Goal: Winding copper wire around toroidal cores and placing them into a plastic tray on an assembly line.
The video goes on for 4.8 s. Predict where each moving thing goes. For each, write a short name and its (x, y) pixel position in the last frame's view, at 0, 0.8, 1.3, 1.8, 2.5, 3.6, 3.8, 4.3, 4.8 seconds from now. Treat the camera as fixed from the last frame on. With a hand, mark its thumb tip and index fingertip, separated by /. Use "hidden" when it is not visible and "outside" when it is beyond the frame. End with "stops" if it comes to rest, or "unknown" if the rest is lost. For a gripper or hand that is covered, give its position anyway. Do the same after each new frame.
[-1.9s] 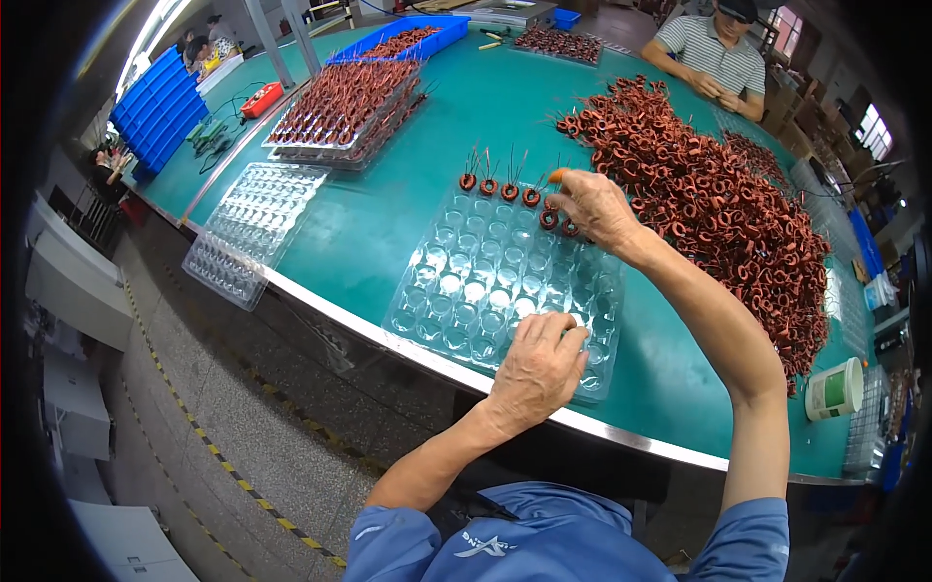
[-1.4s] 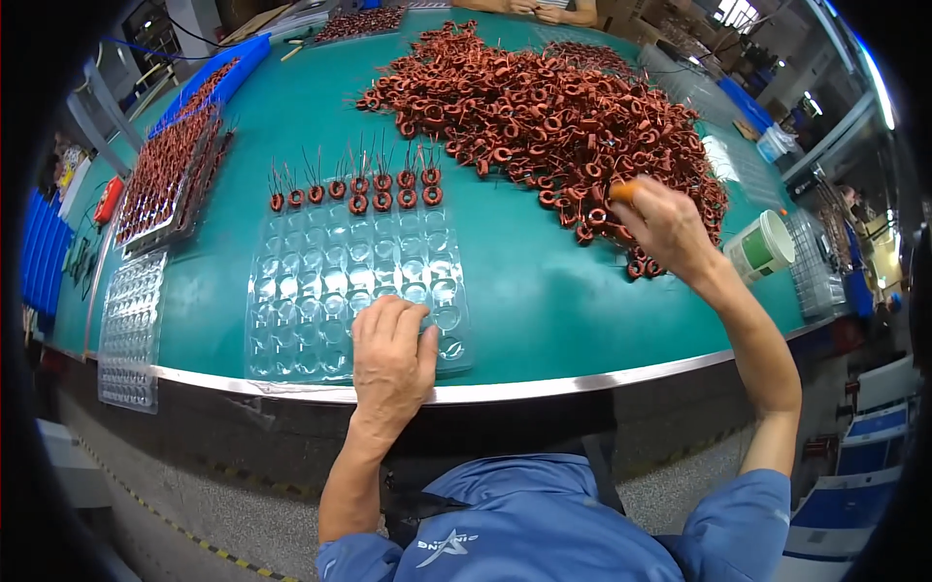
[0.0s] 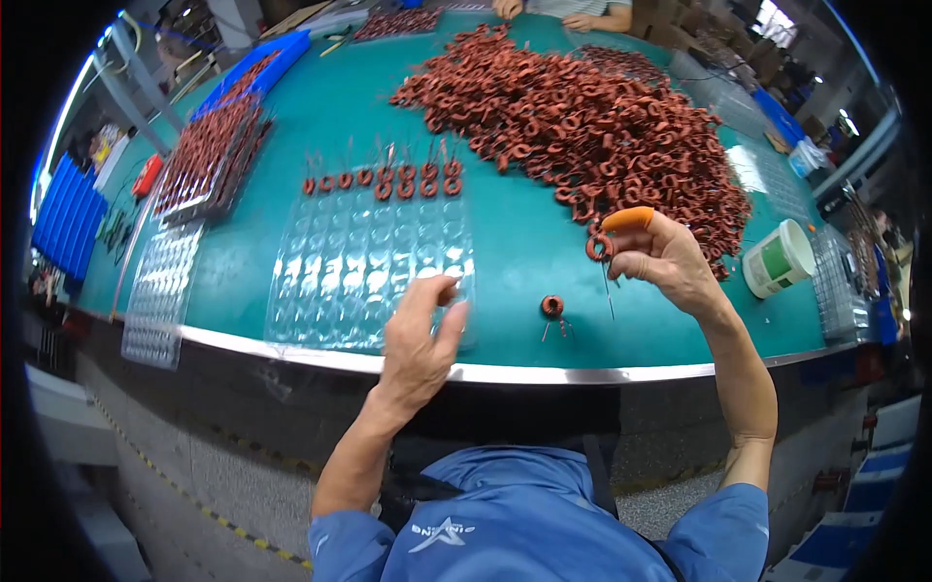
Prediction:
copper-wound toroidal coil: (599, 247) (489, 294) (517, 335) (497, 295) (466, 307) (475, 315) (485, 322) (475, 315) (506, 319)
left hand: (460, 304)/(456, 281) (503, 312)/(510, 277) (532, 357)/(531, 324) (507, 308)/(506, 284) (486, 303)/(488, 302) (491, 324)/(494, 305) (477, 316)/(495, 317) (483, 315)/(493, 309) (514, 327)/(507, 302)
right hand: (615, 260)/(606, 225) (542, 308)/(535, 285) (540, 320)/(537, 305) (526, 325)/(536, 312) (524, 294)/(510, 292) (548, 278)/(526, 289) (541, 282)/(526, 288) (536, 295)/(535, 287) (534, 305)/(528, 324)

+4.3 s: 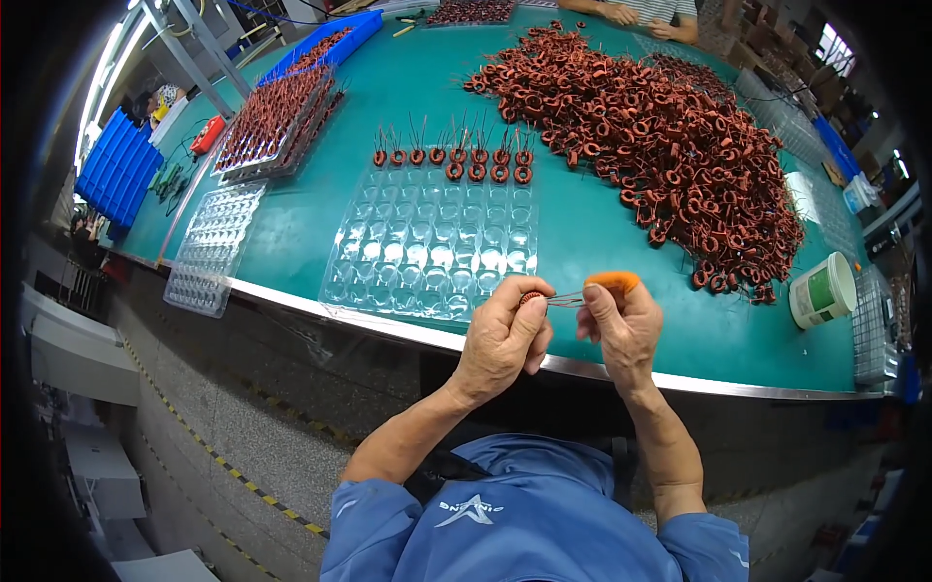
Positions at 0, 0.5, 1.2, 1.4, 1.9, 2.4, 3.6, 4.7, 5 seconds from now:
copper-wound toroidal coil: (533, 300) (562, 308) (567, 316) (562, 311) (558, 311) (552, 320) (423, 156) (434, 173) (434, 173)
copper-wound toroidal coil: (604, 297) (604, 297) (604, 297) (604, 297) (604, 297) (604, 297) (604, 297) (583, 302) (581, 307)
left hand: (541, 300)/(551, 296) (569, 316)/(566, 291) (564, 323)/(574, 301) (559, 312)/(572, 291) (570, 313)/(580, 306) (560, 314)/(576, 321) (509, 297)/(507, 270) (540, 308)/(535, 271) (582, 307)/(583, 288)
right hand: (593, 288)/(592, 281) (590, 297)/(581, 316) (601, 307)/(595, 319) (596, 304)/(592, 311) (576, 297)/(574, 299) (584, 315)/(598, 284) (443, 140)/(446, 142) (591, 329)/(585, 285) (589, 339)/(591, 288)

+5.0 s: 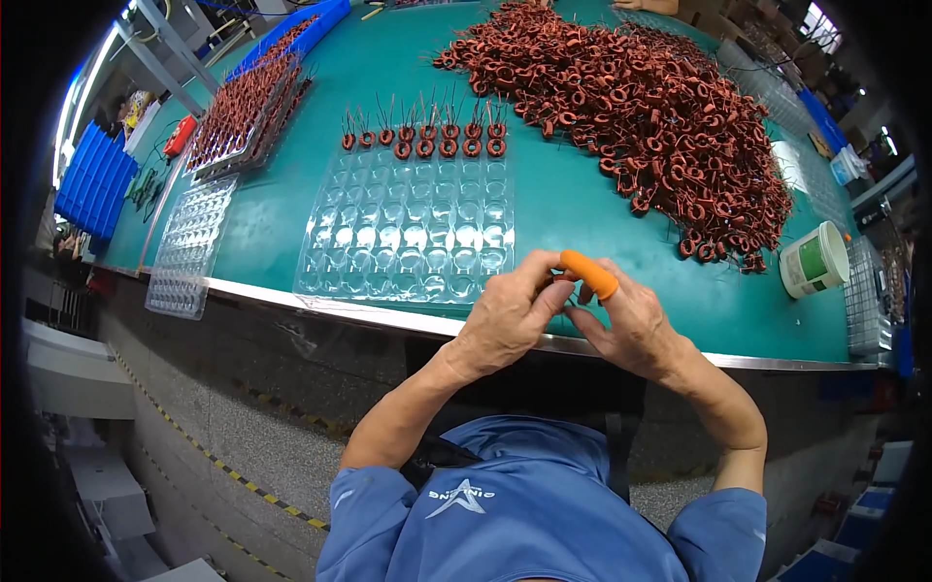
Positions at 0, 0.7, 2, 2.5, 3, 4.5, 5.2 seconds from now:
copper-wound toroidal coil: (564, 282) hidden (514, 282) (520, 289) (513, 307) (530, 324) (535, 324)
left hand: (565, 282)/(565, 263) (571, 297)/(584, 300) (533, 298)/(534, 265) (536, 303)/(538, 272) (526, 317)/(532, 291) (547, 330)/(541, 306) (551, 328)/(545, 307)
right hand: (575, 315)/(574, 262) (586, 289)/(589, 280) (595, 256)/(569, 249) (567, 292)/(561, 289) (577, 277)/(567, 258) (567, 288)/(553, 287) (566, 316)/(560, 322)

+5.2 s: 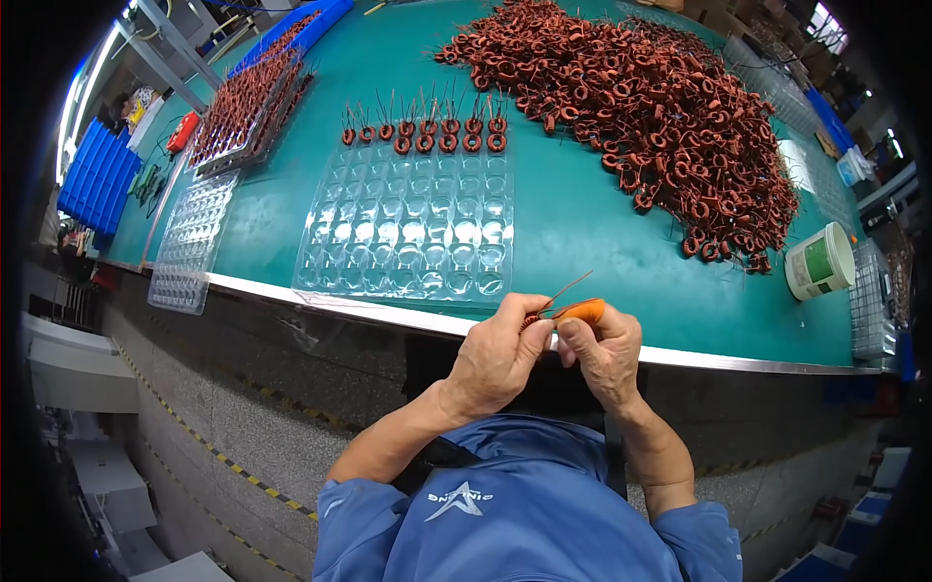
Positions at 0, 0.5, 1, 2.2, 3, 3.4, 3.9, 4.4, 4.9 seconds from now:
copper-wound toroidal coil: (532, 322) (528, 332) (527, 327) (514, 312) (510, 314) (506, 260) (375, 136) (378, 142) (381, 148)
left hand: (548, 326)/(542, 305) (535, 353)/(541, 316) (535, 350)/(529, 310) (526, 325)/(522, 298) (522, 327)/(518, 299) (490, 302)/(471, 243) (464, 266)/(463, 240) (473, 269)/(474, 246) (453, 265)/(456, 249)
right hand: (564, 314)/(558, 320) (558, 309)/(555, 323) (561, 309)/(558, 316) (551, 299)/(553, 287) (545, 304)/(555, 279) (550, 240)/(546, 227) (388, 119)/(387, 114) (439, 85)/(442, 68) (664, 215)/(669, 203)

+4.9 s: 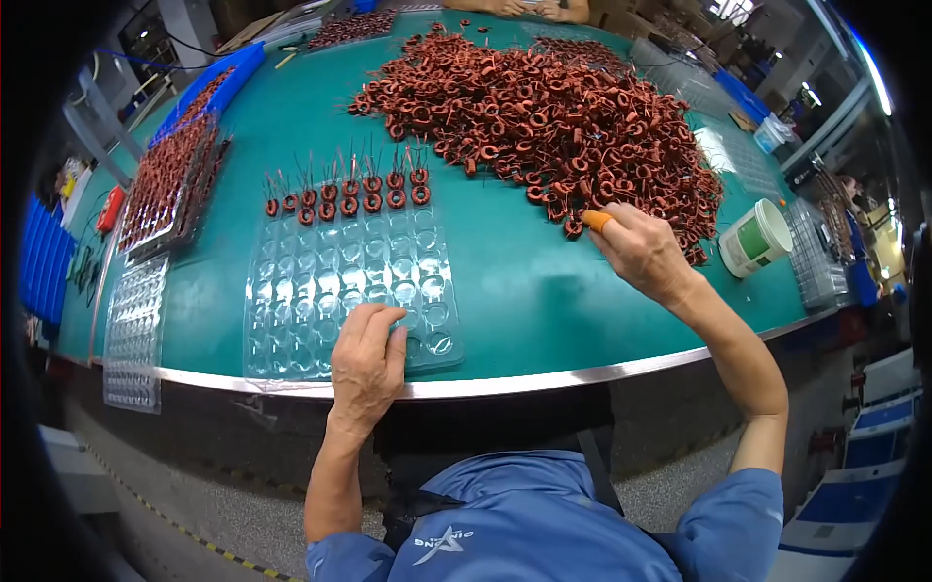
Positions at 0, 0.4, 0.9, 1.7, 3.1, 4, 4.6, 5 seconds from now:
copper-wound toroidal coil: hidden hidden (503, 250) hidden (483, 310) (463, 316) (466, 335) (473, 347)
left hand: (399, 330)/(399, 314) (399, 328)/(400, 314) (484, 303)/(459, 256) (480, 322)/(485, 317) (504, 315)/(501, 296) (483, 326)/(485, 291) (483, 341)/(479, 316) (489, 348)/(493, 323)
right hand: (596, 237)/(599, 225) (549, 214)/(551, 210) (550, 212)/(525, 226) (496, 312)/(497, 293) (540, 284)/(520, 285) (528, 308)/(507, 295) (535, 296)/(510, 314) (521, 297)/(507, 311)

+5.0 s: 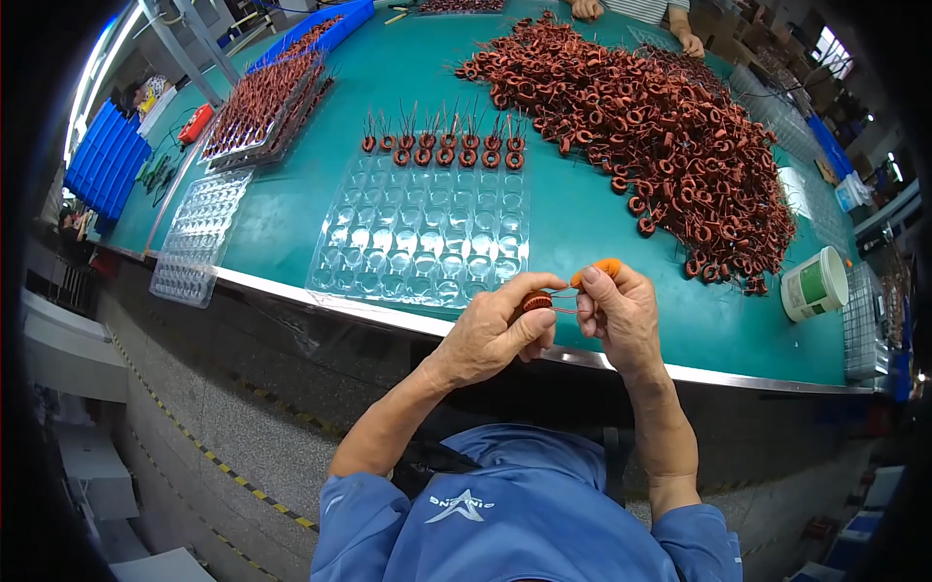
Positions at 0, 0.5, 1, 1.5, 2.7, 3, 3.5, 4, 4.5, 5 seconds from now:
copper-wound toroidal coil: (536, 304) (533, 303) (548, 309) (540, 318) hidden hidden (523, 306) (509, 283) (372, 144) (372, 156)
left hand: (551, 306)/(560, 288) (546, 303)/(558, 303) (556, 321)/(557, 285) (542, 339)/(541, 306) (543, 300)/(558, 302) (536, 294)/(554, 291) (541, 310)/(537, 295) (513, 304)/(502, 257) (469, 270)/(466, 244) (464, 275)/(465, 257)
right hand: (591, 268)/(575, 280) (588, 286)/(579, 279) (580, 290)/(571, 306) (564, 308)/(571, 316) (587, 278)/(567, 281) (598, 277)/(570, 288) (562, 305)/(585, 260) (547, 259)/(545, 250) (391, 125)/(390, 117) (472, 116)/(465, 97)

